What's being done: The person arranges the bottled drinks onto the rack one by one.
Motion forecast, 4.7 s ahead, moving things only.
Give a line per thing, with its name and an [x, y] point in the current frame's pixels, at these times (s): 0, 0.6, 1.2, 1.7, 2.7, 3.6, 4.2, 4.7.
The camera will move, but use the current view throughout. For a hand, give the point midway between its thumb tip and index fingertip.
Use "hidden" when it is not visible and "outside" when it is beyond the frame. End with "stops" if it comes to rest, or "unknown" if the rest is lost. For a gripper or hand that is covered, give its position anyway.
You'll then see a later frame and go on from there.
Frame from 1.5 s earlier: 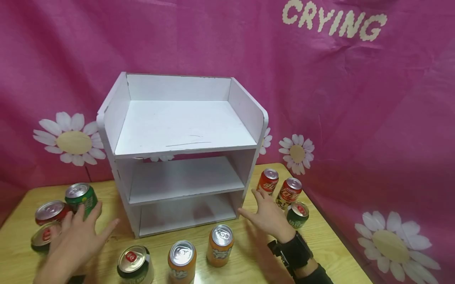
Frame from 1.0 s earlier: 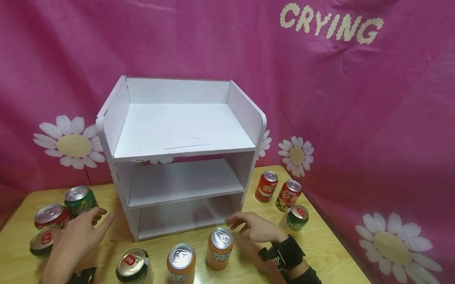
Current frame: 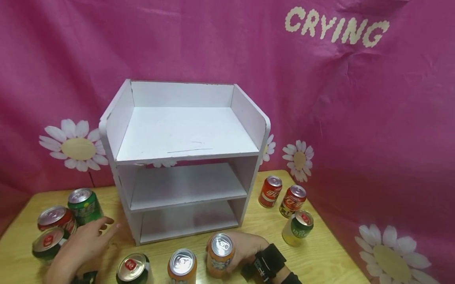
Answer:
orange Fanta can: [220, 254] [223, 236] [224, 220] [221, 198] [204, 134] [195, 124] [177, 122] [159, 122]
right hand: [220, 255] [219, 232] [219, 214] [217, 194] [200, 125] [195, 116] [180, 129] [162, 133]

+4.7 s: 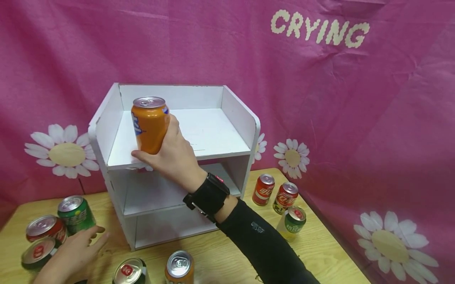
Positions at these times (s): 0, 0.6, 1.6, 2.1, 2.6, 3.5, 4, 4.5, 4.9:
orange Fanta can: [151, 125] [141, 124] [141, 124] [140, 124] [139, 125] [137, 124] [136, 124] [135, 123] [132, 123]
right hand: [155, 135] [146, 136] [146, 138] [148, 136] [147, 137] stops

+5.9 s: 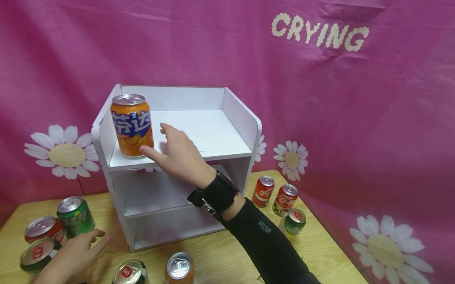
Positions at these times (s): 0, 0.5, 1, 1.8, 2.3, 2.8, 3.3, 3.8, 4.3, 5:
green and white kvass can: [130, 274] [130, 274] [130, 274] [129, 273] [135, 272] [134, 257] [153, 229] [183, 189] [192, 152] [190, 132]
left hand: [118, 231] [128, 239] [136, 264] [150, 269] [152, 266] [151, 245] [169, 217] [196, 177] [203, 142] [199, 122]
right hand: [158, 138] [210, 167] [225, 209] [224, 223] [223, 224] stops

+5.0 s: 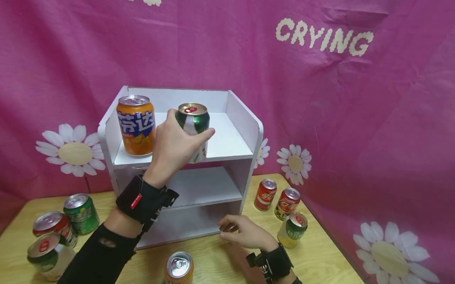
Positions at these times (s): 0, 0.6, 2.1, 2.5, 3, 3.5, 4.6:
green and white kvass can: [193, 133] [190, 127] [189, 123] stops
left hand: [202, 123] [197, 116] [194, 128] stops

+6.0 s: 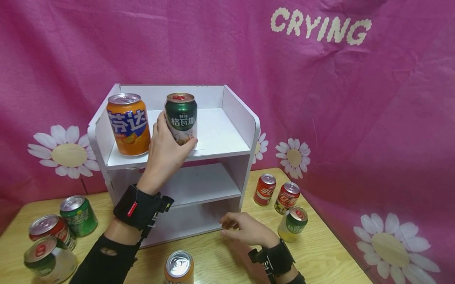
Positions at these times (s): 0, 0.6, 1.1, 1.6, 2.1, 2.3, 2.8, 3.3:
left hand: [186, 125] [186, 125] [180, 145] [168, 216] [143, 224] [130, 221] [119, 220] [120, 221]
right hand: [223, 225] [223, 225] [223, 225] [220, 229] [202, 250] [194, 254] [185, 265] [182, 271]

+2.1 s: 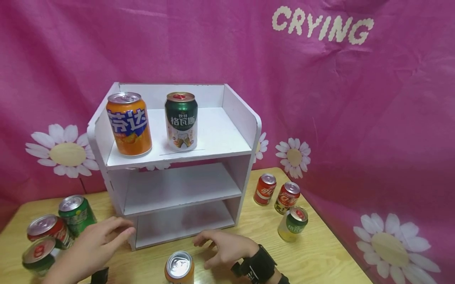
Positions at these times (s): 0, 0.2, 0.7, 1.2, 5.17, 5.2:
orange Fanta can: [179, 268] [179, 268] [180, 267] [179, 267] [229, 125] [229, 125]
left hand: [143, 225] [130, 221] [118, 220] [120, 221] [115, 223] [115, 223]
right hand: [203, 250] [195, 255] [185, 266] [182, 272] [228, 118] [228, 118]

